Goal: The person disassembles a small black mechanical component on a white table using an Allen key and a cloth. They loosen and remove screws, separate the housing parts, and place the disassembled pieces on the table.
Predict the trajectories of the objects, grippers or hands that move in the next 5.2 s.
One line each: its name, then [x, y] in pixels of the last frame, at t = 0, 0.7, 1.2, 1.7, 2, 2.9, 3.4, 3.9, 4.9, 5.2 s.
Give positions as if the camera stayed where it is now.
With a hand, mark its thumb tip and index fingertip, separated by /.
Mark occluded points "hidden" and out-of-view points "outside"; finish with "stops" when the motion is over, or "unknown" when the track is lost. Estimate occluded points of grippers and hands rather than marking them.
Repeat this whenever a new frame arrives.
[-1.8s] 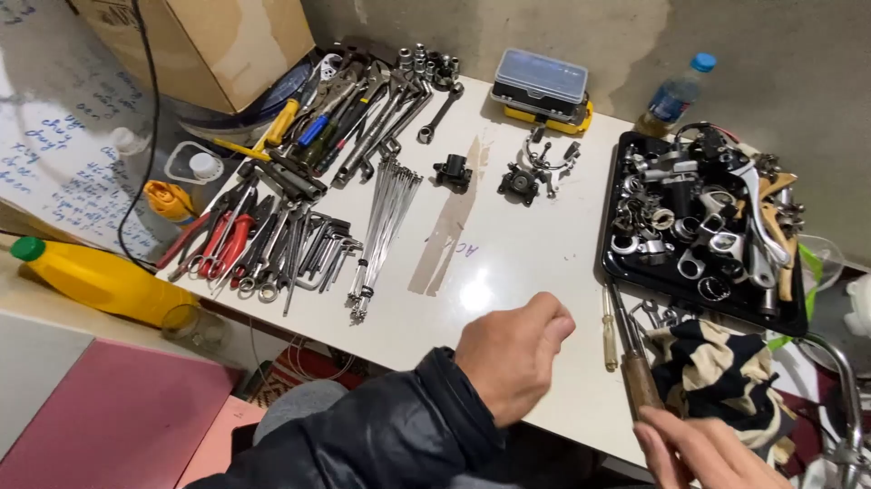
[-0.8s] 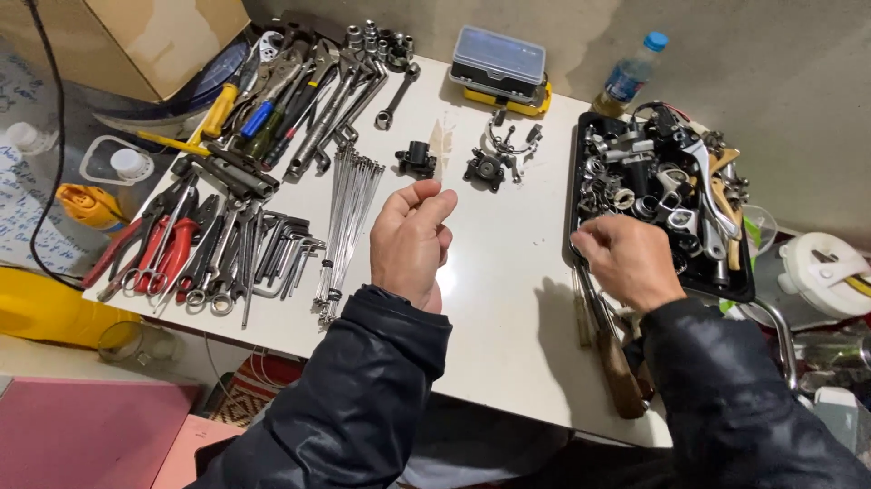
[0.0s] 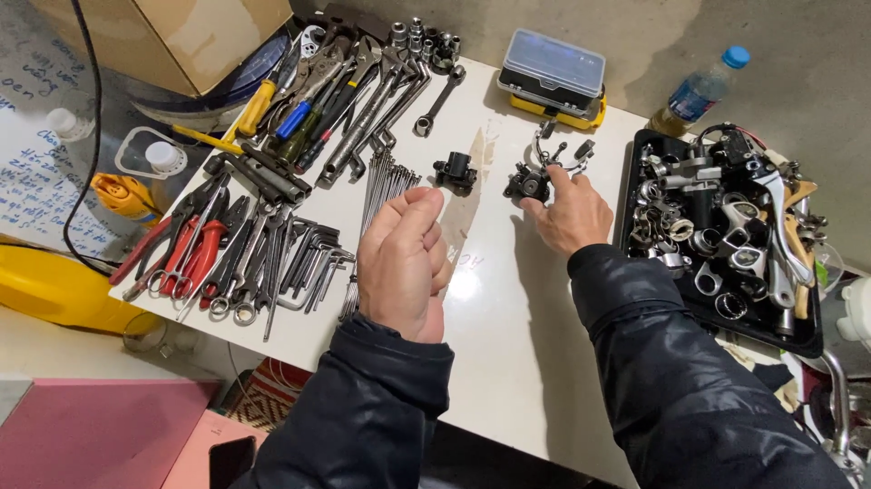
black disc brake caliper with round cap: [525, 186] [538, 204] [572, 320] [539, 287] [554, 286] [556, 284] [560, 296] [559, 294] [572, 300] [576, 304]
black and cream striped cloth: [762, 369] [762, 369] [762, 369] [762, 369] [762, 369] [753, 414] outside [802, 377] [812, 390] [812, 390]
dark gray sandpaper sheet: hidden hidden hidden hidden hidden hidden [717, 327] [694, 318] [710, 277] outside
left hand: [438, 196]/[434, 196] [461, 210]/[451, 206] [586, 279]/[590, 311] [538, 263]/[549, 276] [557, 256]/[554, 282] [554, 261]/[558, 275] [558, 273]/[561, 286] [558, 273]/[558, 286] [575, 273]/[568, 295] [575, 278]/[577, 297]
right hand: [526, 202]/[548, 172] [535, 211]/[555, 196] [586, 332]/[580, 294] [676, 335]/[672, 337] [655, 382]/[670, 383] [758, 425]/[747, 399] outside [791, 372]/[835, 369] [742, 325]/[732, 296] outside

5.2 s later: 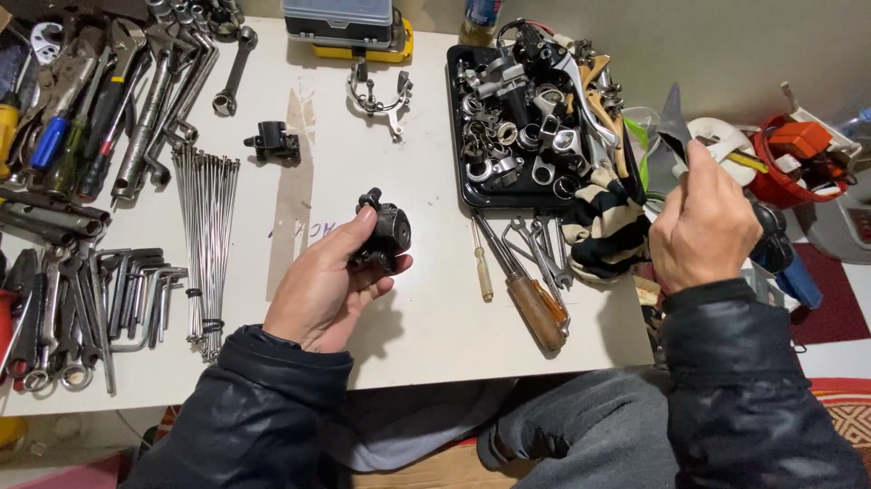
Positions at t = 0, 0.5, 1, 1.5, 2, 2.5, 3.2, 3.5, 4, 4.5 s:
black disc brake caliper with round cap: [384, 234] [377, 235] [384, 235] [377, 233] [387, 236] [386, 239] [389, 237] [385, 236] [396, 237] [424, 247]
dark gray sandpaper sheet: [676, 125] [607, 173] [604, 178] [665, 163] [718, 257] [674, 278] [644, 326] [701, 314] [732, 310] [725, 314]
left hand: [371, 210]/[388, 227] [365, 212]/[380, 225] [371, 211]/[389, 227] [366, 212]/[379, 226] [376, 215]/[389, 225] [376, 215]/[395, 225] [374, 212]/[397, 225] [372, 212]/[390, 223] [384, 213]/[406, 225] [417, 220]/[434, 231]
right hand: [693, 184]/[694, 144] [589, 208]/[604, 180] [622, 219]/[610, 197] [696, 185]/[678, 163] [762, 291]/[771, 270] [720, 301]/[730, 282] [686, 353]/[702, 336] [750, 340]/[772, 311] [768, 319]/[768, 290] [767, 327]/[773, 321]

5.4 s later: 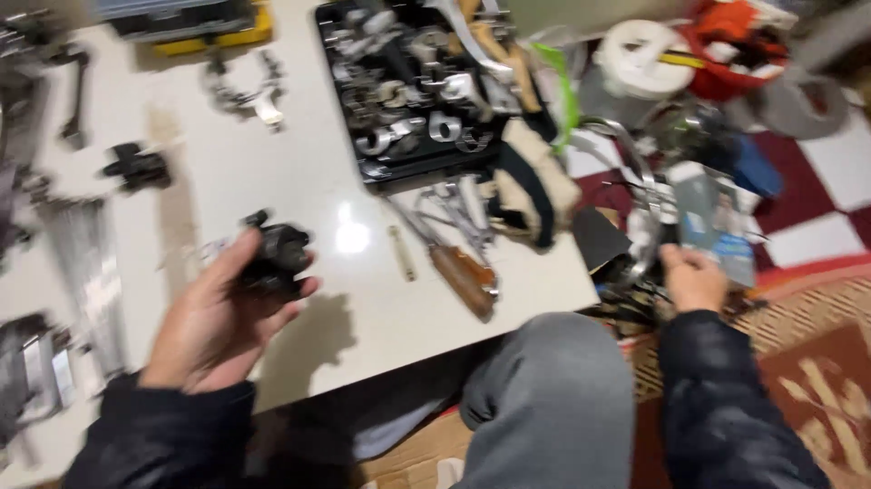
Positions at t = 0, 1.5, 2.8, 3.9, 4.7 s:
black disc brake caliper with round cap: [278, 255] [215, 280] [232, 286] [248, 281] [259, 281]
silver Allen key: hidden hidden hidden [313, 284] [334, 283]
left hand: [253, 234]/[294, 237] [179, 252]/[219, 275] [196, 253]/[243, 277] [225, 268]/[261, 274] [257, 283]/[253, 270]
right hand: [665, 247]/[670, 258] [474, 246]/[481, 236] [445, 229]/[448, 224] [307, 281]/[287, 265] [315, 265]/[316, 268]

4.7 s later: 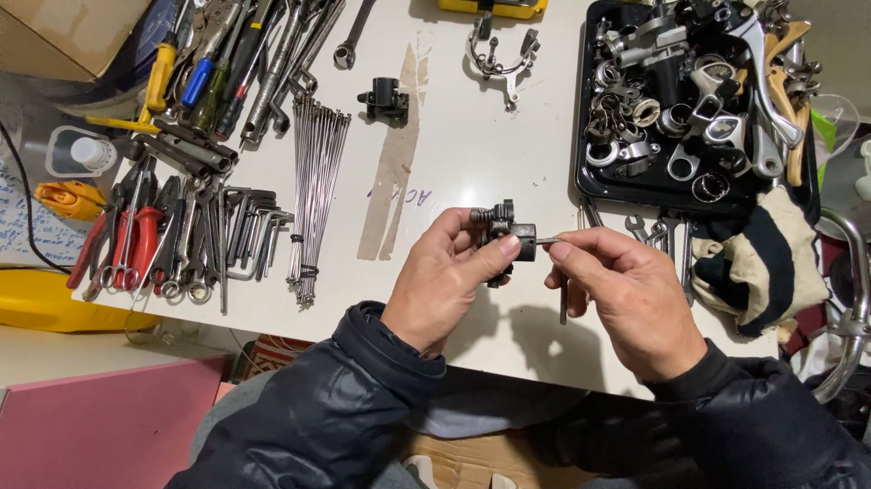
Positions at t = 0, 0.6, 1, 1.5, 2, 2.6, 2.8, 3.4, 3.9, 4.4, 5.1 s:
black disc brake caliper with round cap: [506, 242] [509, 239] [505, 240] [506, 235] [484, 233] [492, 266] [491, 270] [491, 265] [489, 270] [492, 259] [476, 260]
silver Allen key: [563, 272] [565, 260] [561, 264] [558, 260] [558, 261] [536, 272] [527, 277] [531, 269] [530, 270] [531, 264] [552, 264]
left hand: [512, 243]/[500, 229] [502, 228]/[509, 221] [506, 224]/[505, 229] [530, 252]/[505, 219] [506, 230]/[481, 198] [496, 219]/[507, 252] [499, 227]/[508, 261] [497, 222]/[500, 253] [500, 226]/[509, 262] [500, 223]/[494, 233] [476, 213]/[496, 258]
right hand: [557, 248]/[548, 250] [565, 258]/[558, 256] [560, 255]/[554, 262] [559, 250]/[556, 266] [559, 250]/[553, 257] [532, 276]/[528, 271] [526, 279]/[523, 272] [527, 274]/[525, 270] [527, 275]/[527, 273] [531, 266]/[527, 276] [552, 254]/[542, 261]

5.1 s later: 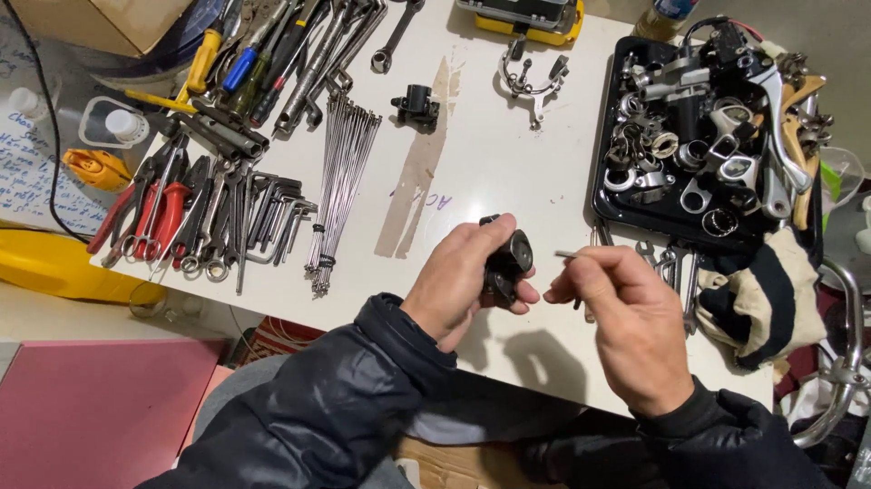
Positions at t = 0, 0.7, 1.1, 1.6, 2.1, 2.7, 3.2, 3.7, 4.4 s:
black disc brake caliper with round cap: [506, 261] [514, 293] [516, 280] [533, 257] [533, 259] [491, 234] [477, 253] [487, 256] [478, 262]
silver Allen key: [577, 273] [540, 294] [544, 285] [558, 300] [571, 314] [542, 278] [535, 300] [538, 300] [545, 305]
left hand: [511, 216]/[525, 262] [533, 249]/[541, 290] [529, 234]/[528, 287] [563, 273]/[521, 223] [545, 287]/[530, 233] [489, 217]/[482, 215] [475, 275]/[457, 240] [502, 287]/[469, 257] [248, 215]/[266, 217]
right hand: [579, 263]/[567, 269] [554, 287]/[546, 290] [546, 290]/[546, 290] [563, 274]/[539, 287] [574, 267]/[568, 286] [540, 280]/[541, 282] [535, 309]/[551, 302] [539, 312]/[555, 304] [570, 310]/[573, 280]

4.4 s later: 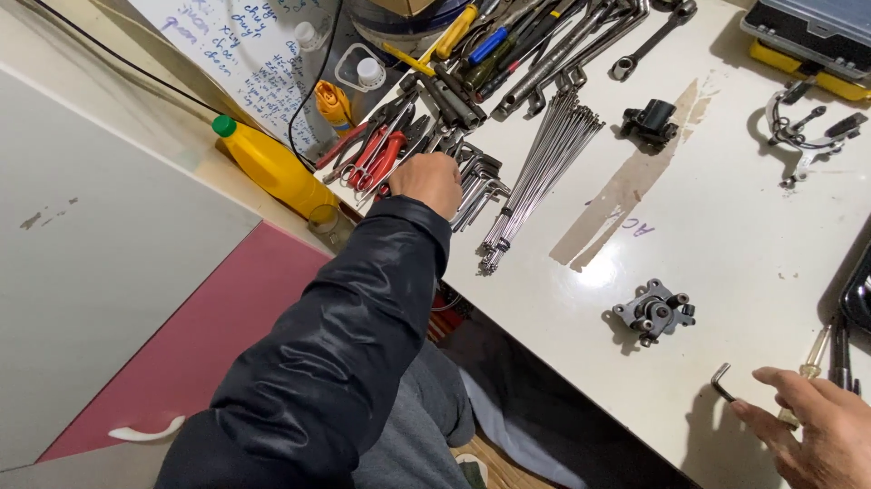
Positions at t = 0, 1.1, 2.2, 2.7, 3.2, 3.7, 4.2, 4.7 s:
black disc brake caliper with round cap: [653, 312] [653, 312] [653, 312] [653, 312] [652, 314] [657, 316] [700, 338] [705, 337]
black Allen key: hidden hidden [585, 172] [777, 356] [802, 380] [787, 389] [793, 391] [799, 393]
left hand: [445, 183]/[457, 189] [449, 188]/[450, 196] [566, 202]/[571, 194] [736, 382]/[744, 377] [694, 301]/[669, 270] [676, 344]/[663, 324] [752, 382]/[712, 338] [740, 313]/[763, 337]
right hand: [741, 407]/[758, 375] [728, 411]/[745, 377] [755, 372]/[747, 356] [794, 363]/[754, 354] [815, 368]/[792, 353] [781, 371]/[756, 370] [777, 373]/[753, 375] [800, 375]/[771, 369]

